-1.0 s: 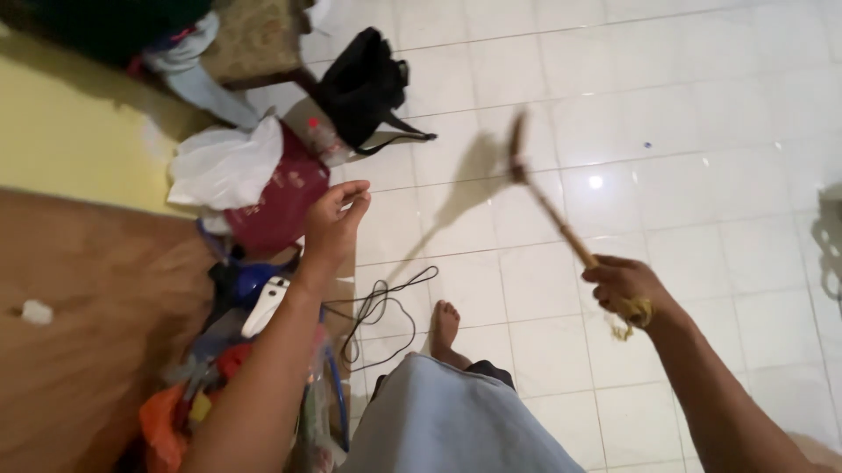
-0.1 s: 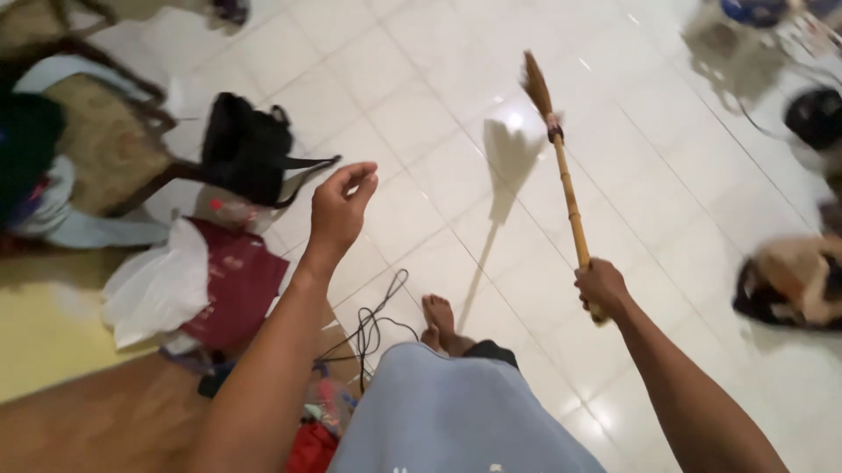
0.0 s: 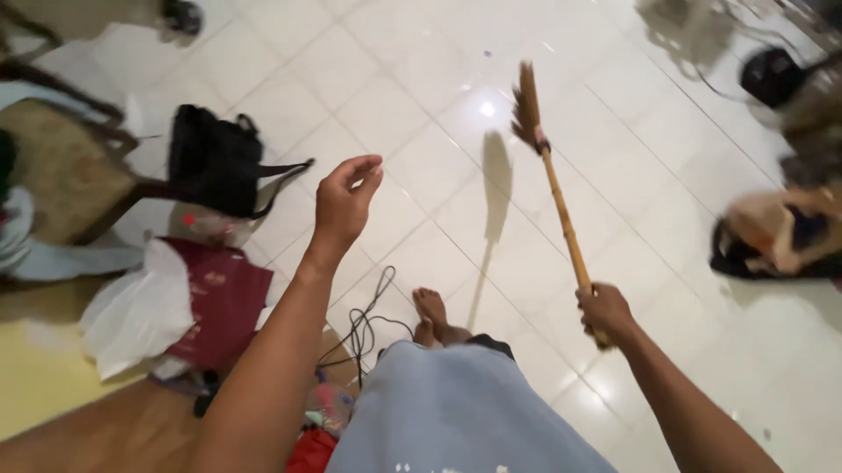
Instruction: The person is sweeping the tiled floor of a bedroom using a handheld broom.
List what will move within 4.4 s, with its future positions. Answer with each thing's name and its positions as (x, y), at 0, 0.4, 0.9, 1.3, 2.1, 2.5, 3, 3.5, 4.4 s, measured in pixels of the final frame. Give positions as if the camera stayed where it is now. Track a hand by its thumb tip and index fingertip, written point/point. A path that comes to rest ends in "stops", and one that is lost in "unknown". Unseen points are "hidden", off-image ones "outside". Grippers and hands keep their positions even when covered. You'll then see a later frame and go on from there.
straw broom with bamboo handle: (556, 200) (587, 455) outside (563, 405) outside (628, 377) (725, 439) outside (671, 397)
left hand: (379, 169)/(379, 158) (485, 229)/(486, 217) (573, 281)/(575, 269) (607, 359)/(605, 342) (699, 451)/(689, 426) (652, 456)/(640, 429) (753, 437)/(745, 415) outside outside
right hand: (578, 291)/(579, 300) outside outside (567, 424)/(569, 429) outside (649, 415)/(648, 413) outside outside (665, 450)/(652, 451)

